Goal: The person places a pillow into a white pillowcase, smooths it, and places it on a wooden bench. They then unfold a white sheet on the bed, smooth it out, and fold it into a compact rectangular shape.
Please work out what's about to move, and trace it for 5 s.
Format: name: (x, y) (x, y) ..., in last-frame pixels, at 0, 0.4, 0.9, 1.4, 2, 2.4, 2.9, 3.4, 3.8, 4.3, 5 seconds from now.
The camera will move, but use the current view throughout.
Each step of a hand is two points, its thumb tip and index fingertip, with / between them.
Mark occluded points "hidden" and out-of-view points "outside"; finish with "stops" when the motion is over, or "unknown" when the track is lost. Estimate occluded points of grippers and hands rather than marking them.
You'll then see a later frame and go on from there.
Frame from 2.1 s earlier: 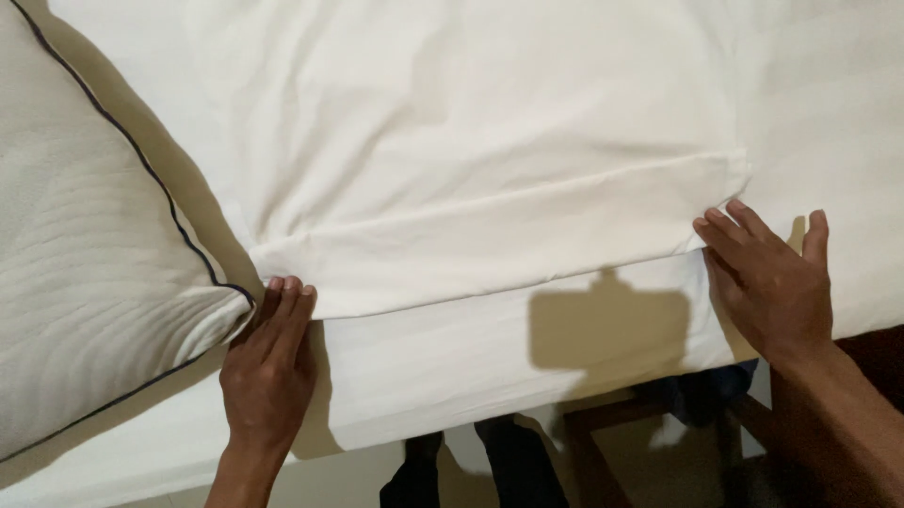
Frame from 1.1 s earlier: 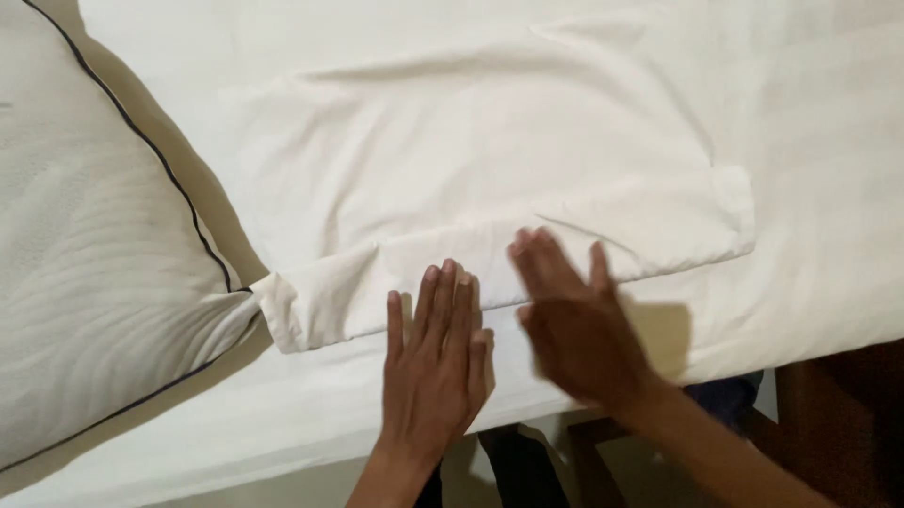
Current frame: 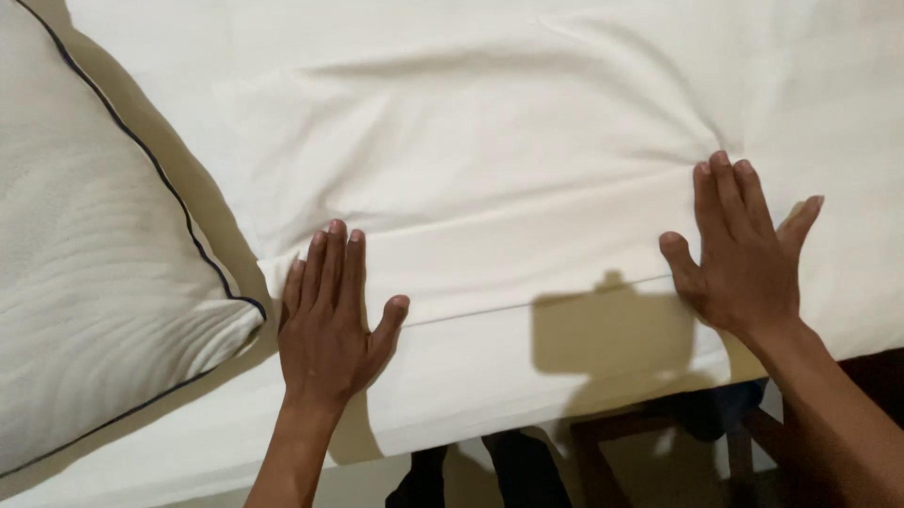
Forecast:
white cloth (pillowcase): (487, 172) (499, 160) (495, 246) (514, 236) (513, 222) (516, 234) (515, 242) (536, 251) (512, 262) (497, 255) (477, 245)
left hand: (400, 289)/(349, 224) (364, 335)/(348, 277) (334, 419)/(344, 365) (310, 316)/(287, 294) (394, 305)/(350, 250) (518, 292)/(500, 236) (396, 339)/(348, 267) (335, 391)/(345, 338) (336, 417)/(336, 367) (251, 321)/(220, 306) (326, 317)/(262, 275)
right hand: (671, 224)/(701, 152) (721, 272)/(720, 202) (736, 320)/(721, 274) (782, 192)/(787, 166) (663, 257)/(698, 185) (542, 276)/(546, 217) (671, 283)/(701, 200) (779, 294)/(772, 274) (725, 261)/(719, 217) (736, 162)/(769, 146) (637, 222)/(647, 155)

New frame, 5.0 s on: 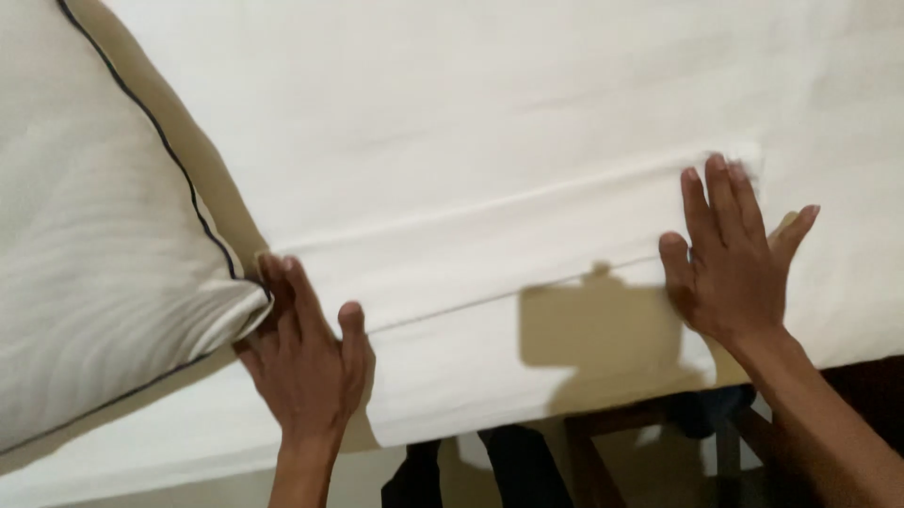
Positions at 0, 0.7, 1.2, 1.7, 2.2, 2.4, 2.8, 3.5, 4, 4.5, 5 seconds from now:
white cloth (pillowcase): (508, 247) (533, 268) (546, 246) (604, 253) (620, 255) (663, 250) (671, 242) (673, 232) (666, 240) (668, 228) (581, 228)
left hand: (349, 308)/(288, 260) (390, 326)/(343, 269) (315, 316)/(282, 294) (386, 295)/(355, 287) (411, 310)/(392, 294) (514, 332)/(461, 281) (544, 303)/(534, 269) (537, 293)/(547, 244) (544, 275)/(532, 215) (531, 264)/(462, 236) (452, 266)/(429, 260)
right hand: (672, 237)/(687, 171) (695, 262)/(716, 197) (772, 219)/(791, 198) (569, 285)/(611, 215) (465, 300)/(469, 245) (515, 300)/(522, 245) (662, 292)/(668, 232) (565, 264)/(574, 210) (551, 278)/(556, 222) (574, 257)/(577, 205) (573, 253)/(582, 198)

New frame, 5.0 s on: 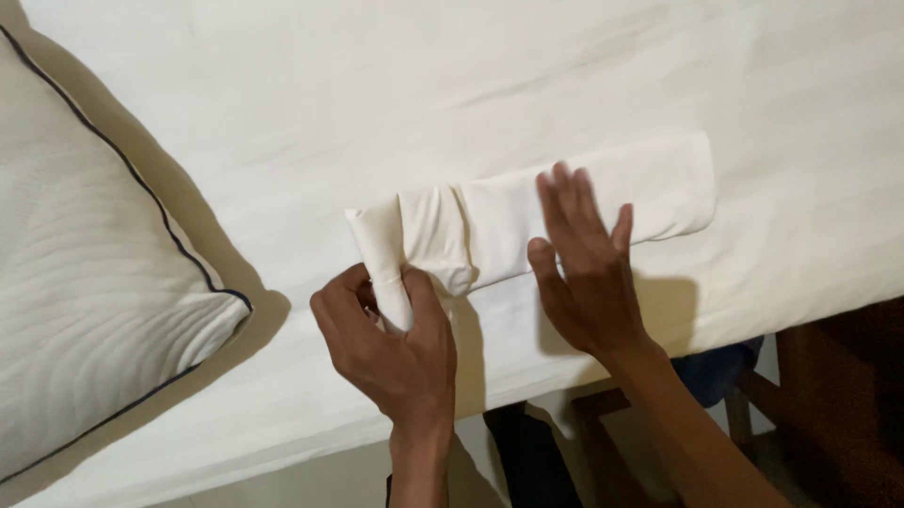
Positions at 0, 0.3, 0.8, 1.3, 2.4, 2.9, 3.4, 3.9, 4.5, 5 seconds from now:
white cloth (pillowcase): (534, 219) (592, 211) (567, 203) (537, 218) (507, 223) (536, 219) (610, 232) (592, 241) (601, 231) (624, 220)
left hand: (408, 272)/(382, 270) (566, 278)/(533, 217) (533, 256)/(510, 190) (476, 277)/(431, 205) (325, 276)/(277, 254) (371, 292)/(344, 256) (518, 285)/(489, 232) (410, 280)/(375, 226) (374, 305)/(368, 292) (376, 303)/(377, 301)
right hand: (531, 244)/(537, 186) (631, 204)/(602, 178) (552, 241)/(532, 179) (519, 246)/(525, 183) (568, 273)/(557, 255) (715, 215)/(737, 199) (690, 242)/(736, 183) (749, 247)/(784, 190) (830, 248)/(843, 230) (840, 244)/(820, 254)

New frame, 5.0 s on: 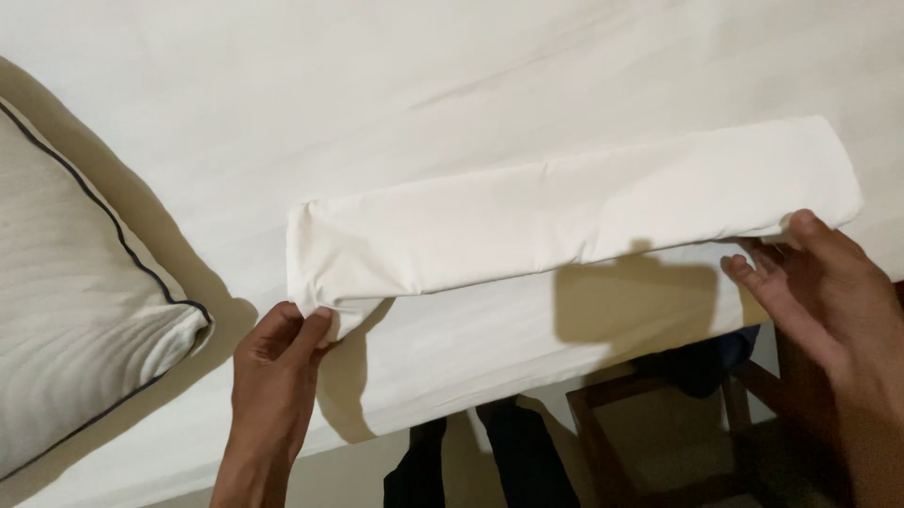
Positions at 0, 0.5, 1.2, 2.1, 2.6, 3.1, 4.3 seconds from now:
white cloth (pillowcase): (565, 214) (556, 242) (537, 103) (524, 161) (517, 173) (513, 125) (514, 108)
left hand: (324, 320)/(326, 318) (329, 345)/(323, 335) (192, 8)/outside (454, 118)/(429, 44) (302, 123)/(225, 63) (291, 56)/(247, 2) (273, 136)/(247, 129)
right hand: (794, 221)/(778, 233) (803, 276)/(799, 260) unknown

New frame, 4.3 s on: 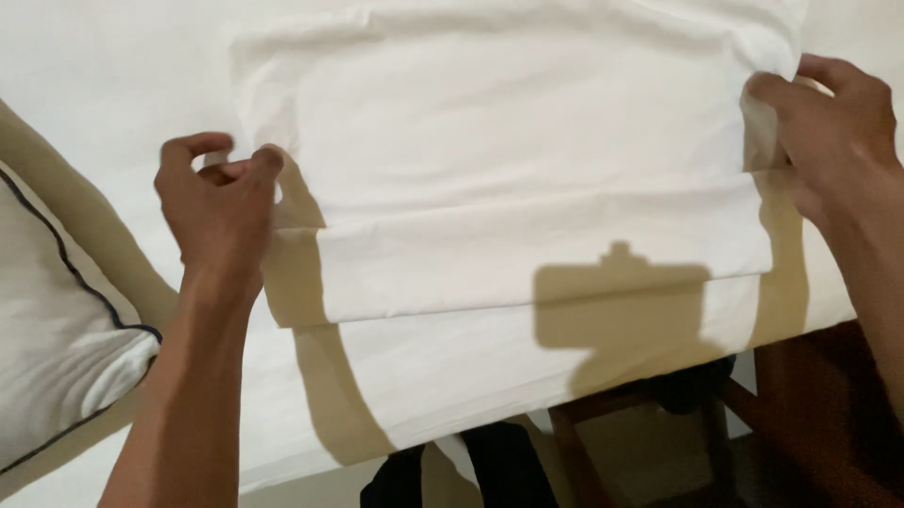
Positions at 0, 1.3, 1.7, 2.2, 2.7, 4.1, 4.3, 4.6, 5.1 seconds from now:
white cloth (pillowcase): (516, 155) (509, 152) (512, 152) (510, 203) (504, 220) (518, 173) (523, 174) (512, 165) (491, 204)
left hand: (268, 160)/(239, 150) (276, 290)/(218, 229) (304, 374)/(293, 360) (494, 294)/(477, 229) (328, 258)/(261, 194) (326, 44)/outside (457, 196)/(424, 130) (261, 154)/(180, 87) (336, 115)/(255, 40)
right hand: (766, 91)/(789, 77) (763, 221)/(825, 142) (785, 287)/(802, 267) (518, 281)/(534, 203) (699, 190)/(753, 110) unknown

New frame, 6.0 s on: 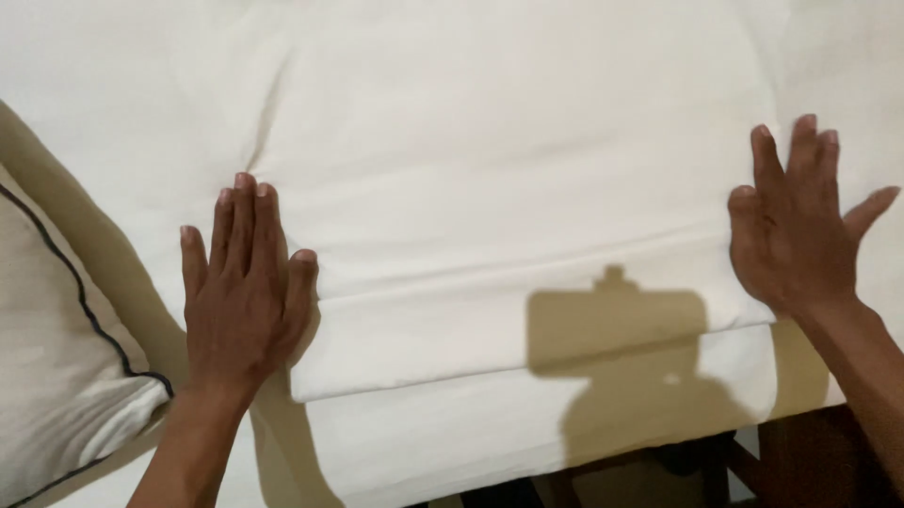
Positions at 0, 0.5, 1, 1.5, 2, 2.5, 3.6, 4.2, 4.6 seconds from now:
white cloth (pillowcase): (508, 169) (516, 188) (523, 207) (510, 213) (507, 214) (491, 220) (454, 17) (484, 139) (464, 179)

